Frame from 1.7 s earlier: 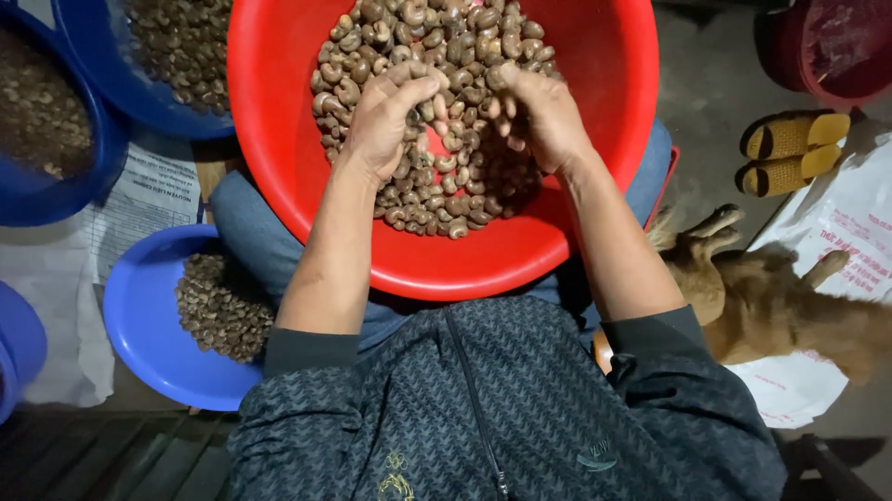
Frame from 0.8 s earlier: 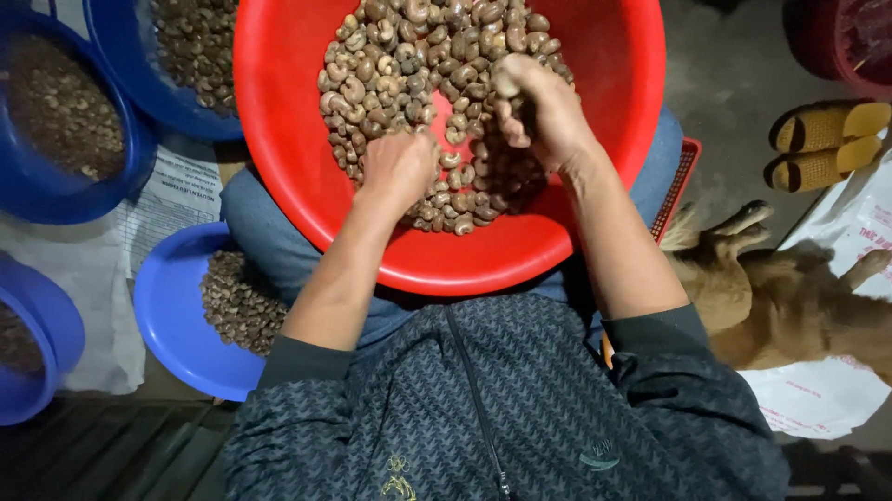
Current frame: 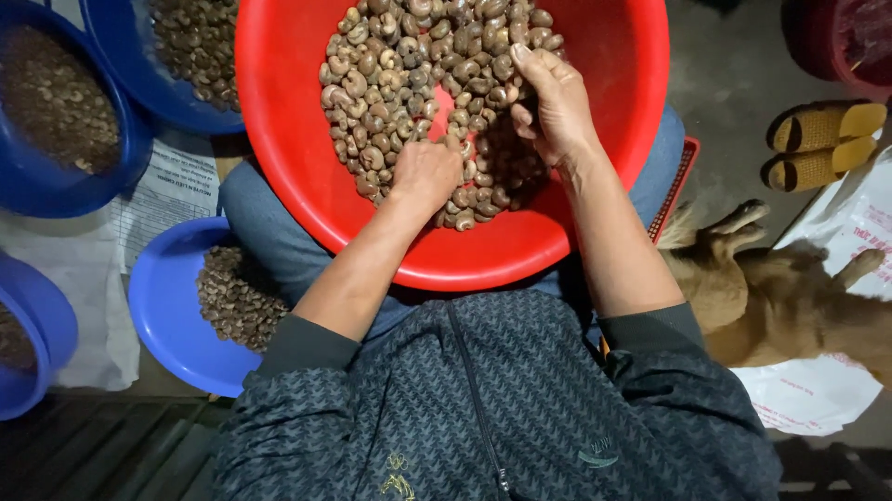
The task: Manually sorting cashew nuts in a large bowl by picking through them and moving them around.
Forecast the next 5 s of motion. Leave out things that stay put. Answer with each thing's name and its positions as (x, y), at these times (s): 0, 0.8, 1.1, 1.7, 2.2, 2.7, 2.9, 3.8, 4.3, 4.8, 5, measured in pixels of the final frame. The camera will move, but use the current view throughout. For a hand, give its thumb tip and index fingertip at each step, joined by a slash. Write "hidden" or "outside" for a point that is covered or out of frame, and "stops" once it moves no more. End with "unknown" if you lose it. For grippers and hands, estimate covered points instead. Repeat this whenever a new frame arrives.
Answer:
handful of cashew nuts: (528, 106) (526, 100) (533, 98) hidden hidden (547, 103) (533, 130) hidden hidden (713, 158) (668, 189)
left hand: (443, 162)/(436, 147) (441, 166)/(443, 132) (440, 161)/(438, 136) (383, 89)/(414, 85) (404, 76)/(417, 94) (434, 149)/(427, 120) (436, 147)/(432, 115) (442, 137)/(438, 143) (455, 142)/(445, 134) (452, 139)/(446, 120) (447, 130)/(446, 123)
right hand: (522, 50)/(524, 74) (519, 51)/(528, 82) (532, 53)/(539, 80) (445, 152)/(440, 140) (441, 163)/(433, 141) (559, 67)/(530, 76) (524, 78)/(522, 107) (495, 175)/(500, 171) (494, 171)/(502, 166) (726, 129)/(709, 132) (678, 173)/(666, 174)

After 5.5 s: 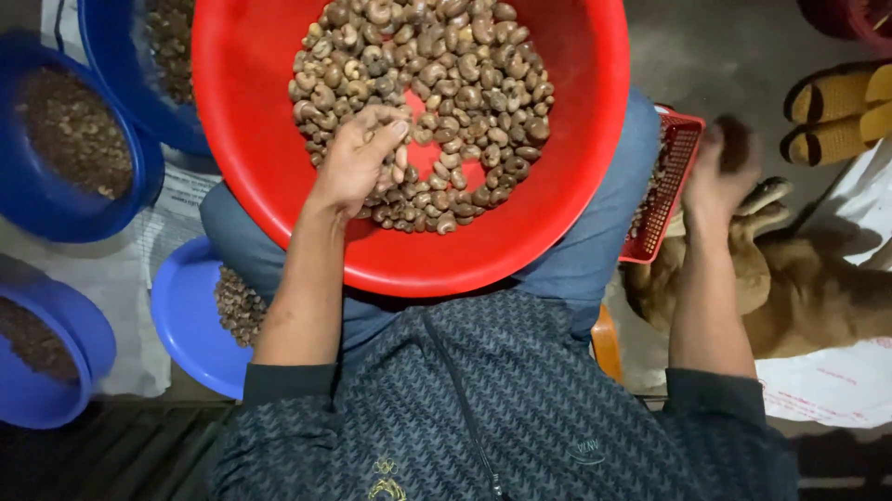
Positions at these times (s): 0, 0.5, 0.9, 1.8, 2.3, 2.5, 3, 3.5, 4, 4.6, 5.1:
handful of cashew nuts: (389, 156) (432, 172) (467, 168) (660, 204) hidden hidden hidden hidden hidden hidden hidden
left hand: (398, 125)/(406, 118) (435, 163)/(439, 133) (381, 189)/(379, 186) (410, 157)/(409, 158) (445, 214)/(444, 210) (427, 176)/(430, 174) (417, 183)/(420, 175) (376, 166)/(389, 183) (401, 184)/(400, 186) (389, 178)/(394, 182) (395, 169)/(394, 156)
right hand: (712, 136)/(712, 130) (453, 132)/(401, 156) (486, 109)/(455, 133) (665, 185)/(662, 182) (666, 152)/(667, 154) (682, 117)/(694, 103) (463, 200)/(460, 182) (454, 163)/(442, 139) (451, 188)/(461, 182) (418, 170)/(428, 161) (425, 168)/(433, 176)

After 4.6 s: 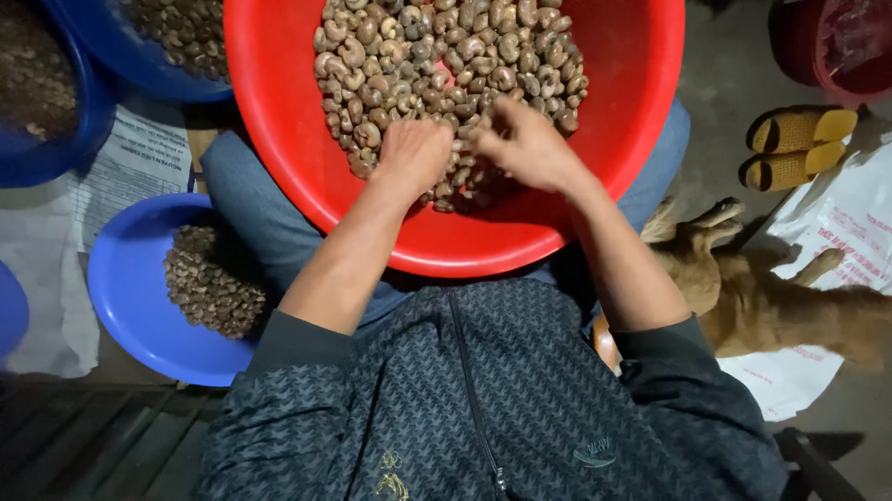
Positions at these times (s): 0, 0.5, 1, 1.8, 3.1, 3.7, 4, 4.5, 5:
handful of cashew nuts: hidden hidden (448, 121) hidden hidden hidden (375, 122) (384, 123) hidden
left hand: (428, 148)/(432, 153) (450, 135)/(452, 120) (452, 108)/(466, 89) (421, 183)/(416, 184) (426, 188)/(425, 188) (439, 161)/(435, 168) (379, 91)/(410, 101) (416, 125)/(421, 119) (441, 192)/(437, 198)
right hand: (478, 138)/(485, 132) (488, 136)/(492, 147) (483, 161)/(485, 137) (484, 171)/(497, 154) (524, 136)/(544, 116) (514, 140)/(521, 130) (428, 186)/(442, 170) (427, 180)/(449, 165) (599, 67)/(590, 84)

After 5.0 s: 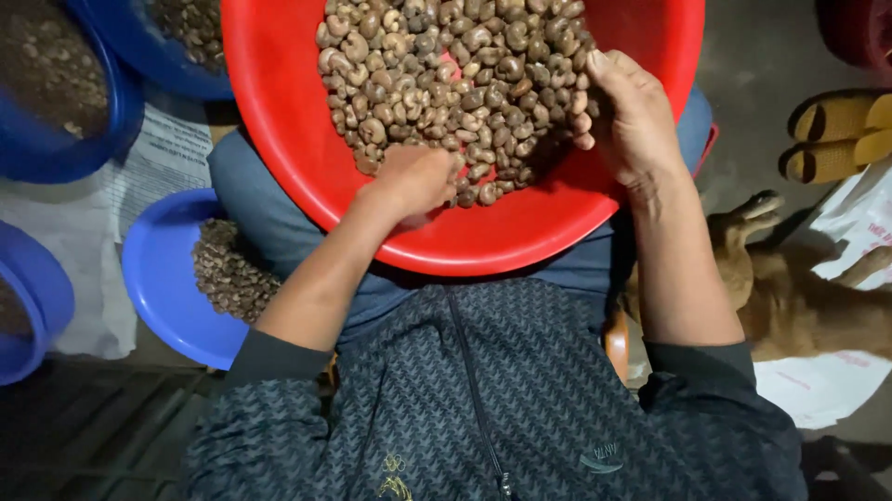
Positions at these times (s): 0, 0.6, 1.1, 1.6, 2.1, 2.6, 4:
handful of cashew nuts: (592, 103) (570, 117) (599, 99) (632, 80) (648, 78) (641, 78) hidden
left hand: (441, 190)/(437, 197) (453, 200)/(440, 194) (473, 196)/(453, 213) (493, 159)/(484, 180) (487, 187)/(492, 181) (495, 183)/(494, 183) (448, 136)/(460, 153)
right hand: (595, 56)/(587, 75) (539, 111)/(540, 113) (507, 184)/(511, 178) (597, 63)/(591, 48) (623, 46)/(621, 28) (615, 49)/(612, 33) (557, 101)/(559, 94)

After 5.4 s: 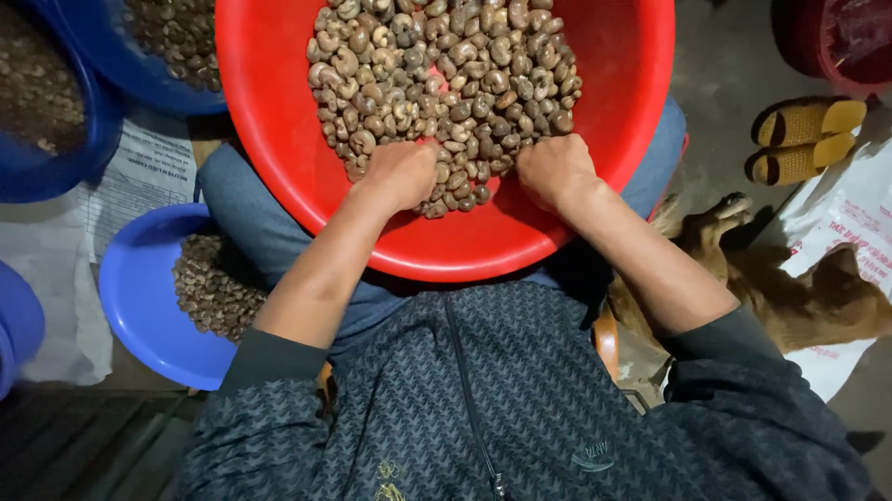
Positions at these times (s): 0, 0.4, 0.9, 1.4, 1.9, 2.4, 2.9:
handful of cashew nuts: hidden hidden (593, 108) (496, 153) (470, 159) (750, 146) (651, 211)
handful of cashew nuts: hidden hidden hidden (429, 122) (462, 166) hidden hidden
left hand: (431, 175)/(424, 164) (436, 171)/(425, 172) (430, 163)/(425, 143) (446, 115)/(453, 111) (480, 154)/(483, 132) (422, 202)/(420, 191) (479, 196)/(483, 186)
right hand: (546, 174)/(542, 155) (499, 178)/(519, 174) (615, 46)/(584, 92) (517, 91)/(472, 137) (491, 92)/(459, 117) (801, 114)/(773, 107) (661, 184)/(651, 192)

